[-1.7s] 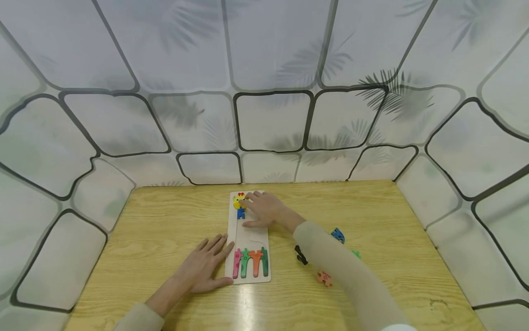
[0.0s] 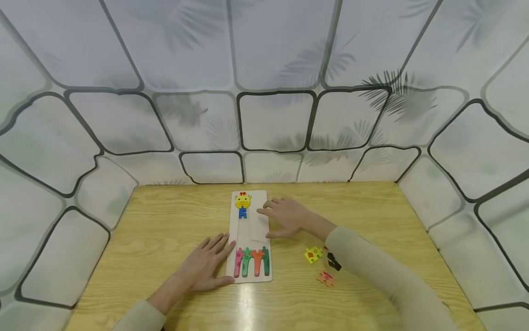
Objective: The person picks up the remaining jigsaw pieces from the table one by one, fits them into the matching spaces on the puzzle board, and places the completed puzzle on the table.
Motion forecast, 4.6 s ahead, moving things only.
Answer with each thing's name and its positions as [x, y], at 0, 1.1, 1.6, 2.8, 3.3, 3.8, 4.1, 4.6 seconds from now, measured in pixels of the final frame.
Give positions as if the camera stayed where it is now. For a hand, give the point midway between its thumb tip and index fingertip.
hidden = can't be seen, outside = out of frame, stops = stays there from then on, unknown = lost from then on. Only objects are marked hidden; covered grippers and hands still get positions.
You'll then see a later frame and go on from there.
right hand: [260, 223] [275, 228] [282, 233] [298, 246] [305, 253] [313, 260] [317, 266] [322, 274]

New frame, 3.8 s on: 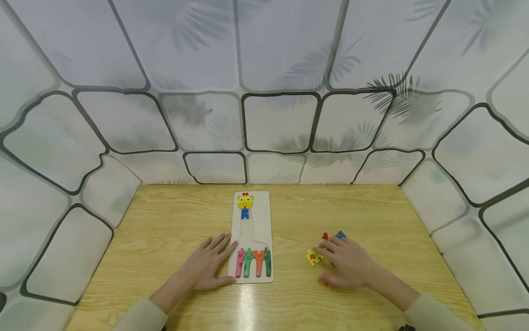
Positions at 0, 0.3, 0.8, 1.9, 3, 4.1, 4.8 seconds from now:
salmon-pink jigsaw piece: [329, 284] [329, 284] [329, 284] [327, 280] [315, 282] [301, 285] [297, 285]
right hand: [315, 262] [319, 267] [323, 276] [326, 281] [314, 282] [300, 283] [296, 283]

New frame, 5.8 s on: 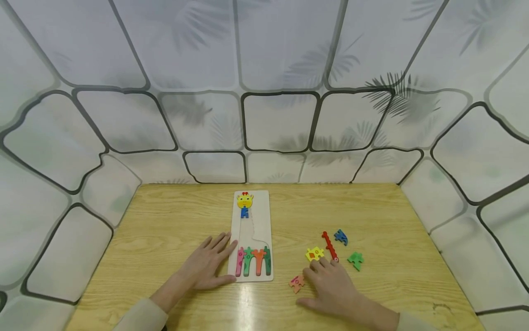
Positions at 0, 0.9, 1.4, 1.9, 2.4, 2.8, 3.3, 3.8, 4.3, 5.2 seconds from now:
salmon-pink jigsaw piece: [297, 283] [295, 284] [293, 285] [293, 285] [293, 285] [291, 281] [289, 269] [285, 265] [280, 262] [269, 252]
right hand: [300, 288] [297, 291] [294, 289] [294, 288] [294, 285] [293, 282] [291, 270] [287, 264] [283, 259] [271, 251]

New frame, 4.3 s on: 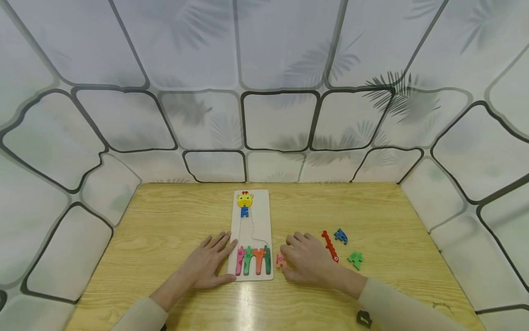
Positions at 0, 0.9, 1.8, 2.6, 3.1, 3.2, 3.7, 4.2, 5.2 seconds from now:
salmon-pink jigsaw piece: [280, 261] [269, 251] [259, 243] [251, 237] [249, 233] [248, 232] [248, 229] [247, 225] [245, 223]
right hand: [282, 258] [271, 250] [260, 241] [252, 235] [250, 231] [250, 230] [250, 227] stops

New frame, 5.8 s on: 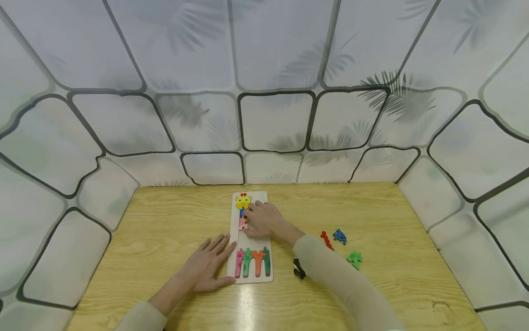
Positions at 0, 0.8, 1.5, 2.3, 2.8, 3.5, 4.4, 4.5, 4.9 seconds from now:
right hand: [244, 223] [244, 223] [244, 222] [244, 221] [246, 220] [247, 220] [250, 223] [251, 225] [256, 231]

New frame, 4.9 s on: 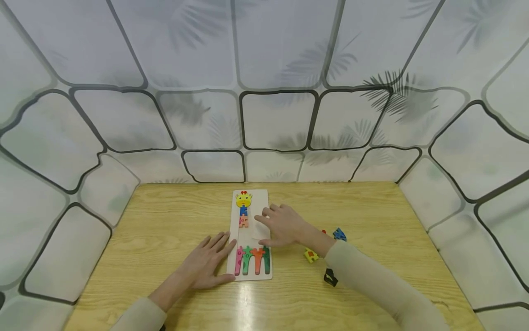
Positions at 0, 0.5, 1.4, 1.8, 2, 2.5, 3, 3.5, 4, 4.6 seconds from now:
right hand: [256, 229] [260, 235] [267, 247] [268, 254] [271, 258] [279, 261] [290, 260] [301, 258] [313, 255] [328, 254]

